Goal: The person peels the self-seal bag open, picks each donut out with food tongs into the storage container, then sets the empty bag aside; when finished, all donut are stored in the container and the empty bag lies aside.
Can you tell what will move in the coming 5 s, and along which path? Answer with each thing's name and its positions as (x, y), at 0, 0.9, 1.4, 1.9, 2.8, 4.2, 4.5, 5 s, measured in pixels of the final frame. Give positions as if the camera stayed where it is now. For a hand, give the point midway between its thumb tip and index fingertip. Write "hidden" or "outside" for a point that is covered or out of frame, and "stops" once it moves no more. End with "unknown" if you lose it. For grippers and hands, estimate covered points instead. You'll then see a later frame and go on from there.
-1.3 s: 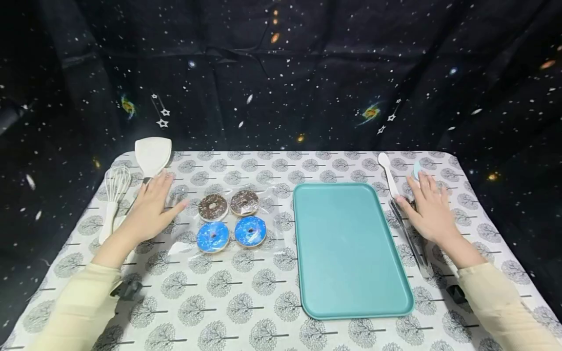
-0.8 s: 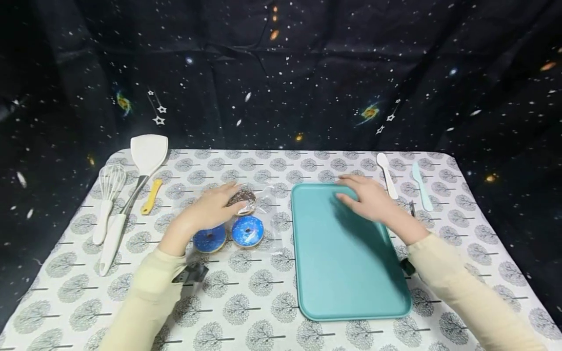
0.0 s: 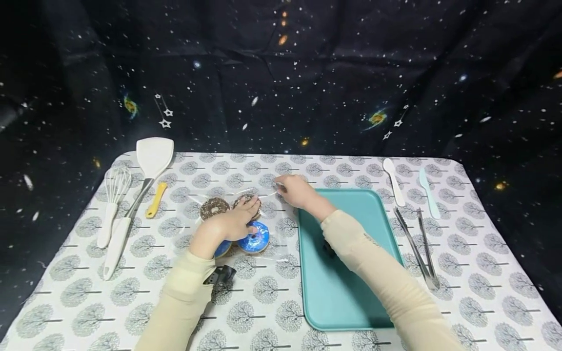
right hand: (272, 185) (277, 183) (274, 196) (276, 197) (282, 210) (278, 240) (287, 240) (282, 257)

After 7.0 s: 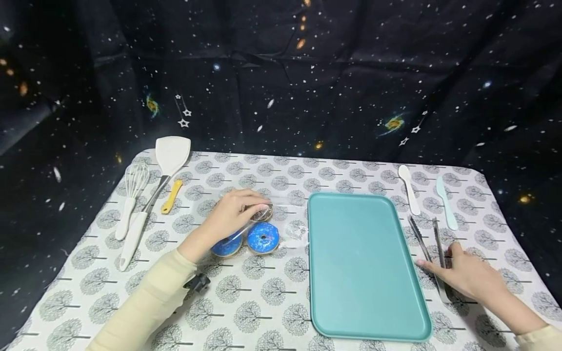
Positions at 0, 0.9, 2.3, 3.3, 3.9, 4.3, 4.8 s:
metal food tongs: (433, 257) (390, 236) (295, 234) (320, 233) (359, 225) (369, 218) (372, 215)
blue frosted donut: (263, 238) (263, 238) (257, 241) (281, 232) (321, 218) (332, 208) (330, 206)
right hand: (431, 253) (386, 238) (302, 230) (326, 233) (365, 228) (376, 221) (377, 218)

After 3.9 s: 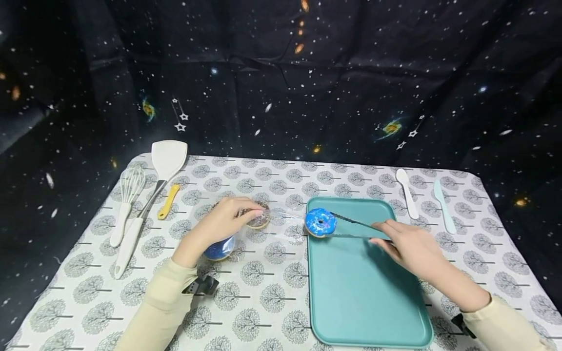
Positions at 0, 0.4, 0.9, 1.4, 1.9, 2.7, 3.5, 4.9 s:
metal food tongs: (358, 230) (369, 222) (372, 219) (357, 230) (308, 221) (290, 218) (311, 222) (416, 232)
blue frosted donut: (321, 223) (331, 212) stops
chocolate sprinkled donut: (257, 215) (257, 215) (257, 215) (257, 215) (257, 215) (255, 216) (272, 221) (376, 216)
right hand: (364, 232) (375, 225) (376, 222) (354, 230) (316, 221) (295, 216) (316, 224) (420, 235)

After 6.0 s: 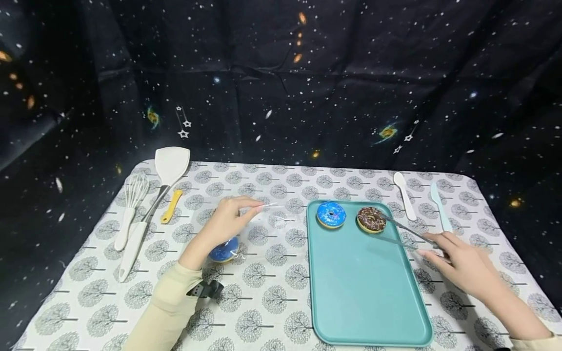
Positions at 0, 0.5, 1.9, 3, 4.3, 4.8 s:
metal food tongs: (410, 239) (355, 238) (277, 236) (260, 232) (331, 238) (375, 249)
blue frosted donut: (223, 249) (223, 249) (223, 249) (222, 244) (291, 238) (329, 245)
right hand: (413, 242) (357, 239) (284, 234) (265, 231) (341, 239) (384, 249)

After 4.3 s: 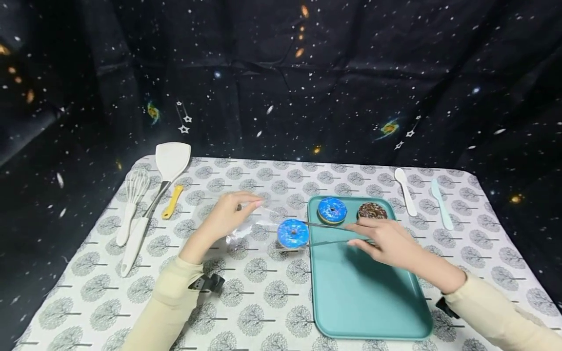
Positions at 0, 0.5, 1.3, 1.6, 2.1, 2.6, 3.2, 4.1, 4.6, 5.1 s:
metal food tongs: (332, 234) (376, 245) (392, 286) (395, 284) (394, 268) (356, 228) (315, 208) (307, 205) (273, 209) (259, 209)
blue frosted donut: (292, 234) (330, 241) (345, 292) stops
right hand: (342, 235) (385, 245) (400, 283) (403, 281) (399, 266) (359, 228) (317, 210) (313, 203) (275, 209) (263, 209)

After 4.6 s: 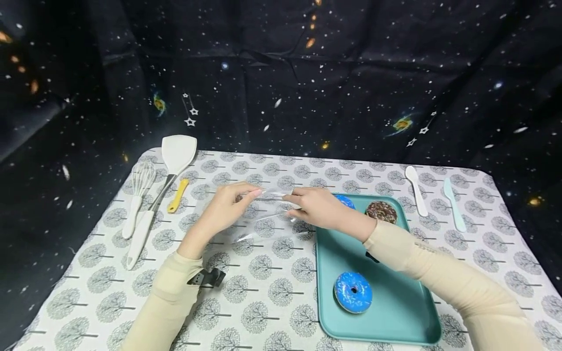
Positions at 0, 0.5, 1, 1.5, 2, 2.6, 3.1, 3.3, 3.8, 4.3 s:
metal food tongs: (279, 206) (265, 206) (264, 209) (278, 209) (320, 223) (394, 242) (442, 282) (454, 296) (461, 302) (482, 266)
chocolate sprinkled donut: hidden hidden hidden (246, 213) (280, 223) (346, 230) (388, 267) (397, 279) (401, 289) (401, 289)
left hand: (260, 191) (261, 191) (261, 192) (260, 193) (261, 196) (263, 201) (263, 201) (263, 201) (263, 203) (263, 207)
right hand: (282, 206) (269, 205) (270, 207) (283, 210) (326, 225) (400, 244) (450, 285) (461, 297) (465, 302) (478, 266)

